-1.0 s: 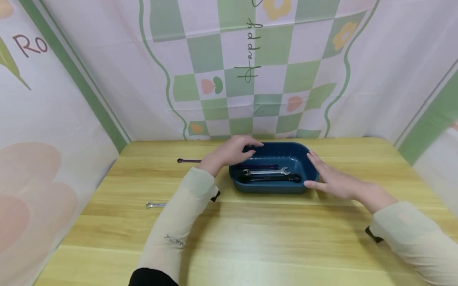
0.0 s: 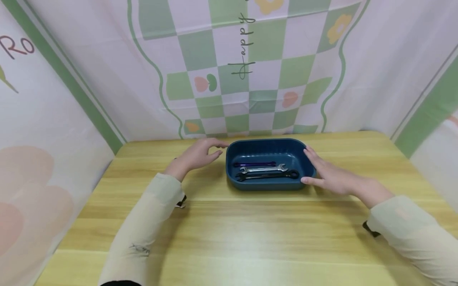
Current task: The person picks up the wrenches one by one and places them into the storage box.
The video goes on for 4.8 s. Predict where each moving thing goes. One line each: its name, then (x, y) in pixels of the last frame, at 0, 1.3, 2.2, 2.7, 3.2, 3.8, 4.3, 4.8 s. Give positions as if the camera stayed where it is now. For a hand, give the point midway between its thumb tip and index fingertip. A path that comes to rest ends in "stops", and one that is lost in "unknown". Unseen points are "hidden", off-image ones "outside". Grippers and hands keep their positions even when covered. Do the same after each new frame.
left hand: (235, 149) (209, 160) (206, 162) (206, 163) (206, 163) (205, 162) (203, 163) (201, 164)

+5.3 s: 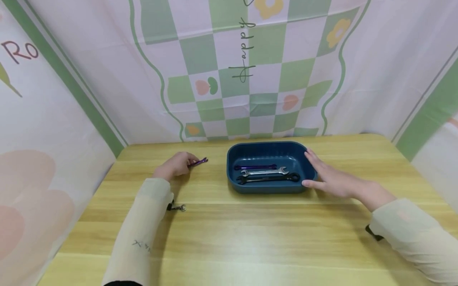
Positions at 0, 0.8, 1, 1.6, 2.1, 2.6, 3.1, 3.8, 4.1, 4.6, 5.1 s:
small purple wrench: (194, 164) (195, 164) (196, 163) (199, 162) (204, 161) (206, 161) (211, 159) (225, 157) (231, 157) (241, 156) (249, 156)
left hand: (202, 166) (206, 165) (207, 165) (209, 163) (212, 162) (214, 162) (218, 161) (232, 158) (237, 157) (248, 157) (255, 157)

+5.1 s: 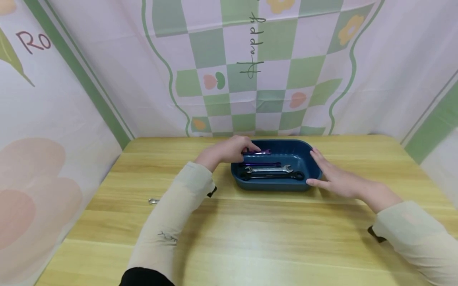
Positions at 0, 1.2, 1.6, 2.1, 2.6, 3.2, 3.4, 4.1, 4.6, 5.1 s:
small purple wrench: (254, 153) (263, 154) (266, 154) (268, 153) (268, 154) (267, 157) (267, 158) (265, 159) stops
left hand: (260, 154) (269, 155) (273, 155) (275, 154) (276, 154) (274, 156) (274, 157) stops

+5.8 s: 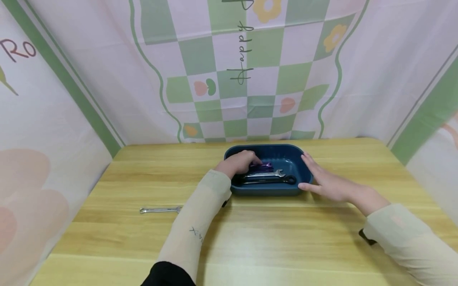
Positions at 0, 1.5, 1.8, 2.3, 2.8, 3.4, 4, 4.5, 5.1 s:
left hand: (265, 165) (265, 165) (266, 166) (267, 164) (267, 162) (262, 163) (248, 173) (230, 179) (211, 190)

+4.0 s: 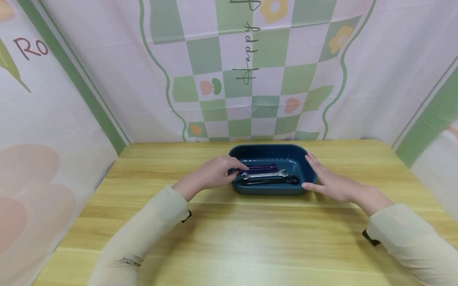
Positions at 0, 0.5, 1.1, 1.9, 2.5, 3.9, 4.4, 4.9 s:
left hand: (252, 172) (234, 177) (215, 188) (195, 200) (184, 204) (177, 206) stops

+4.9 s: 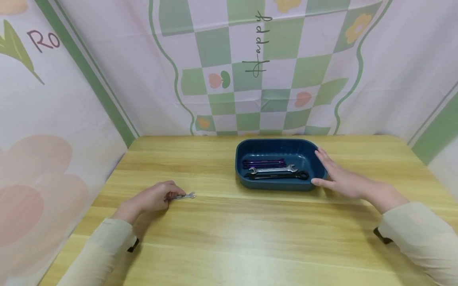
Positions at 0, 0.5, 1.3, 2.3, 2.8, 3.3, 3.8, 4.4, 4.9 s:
small silver wrench: (177, 197) (178, 195) (181, 192) (192, 179) (200, 171) (207, 168) (213, 164) (221, 157) (230, 155)
left hand: (185, 199) (185, 197) (189, 192) (202, 181) (208, 173) (216, 170) (220, 167) (227, 159) (236, 157)

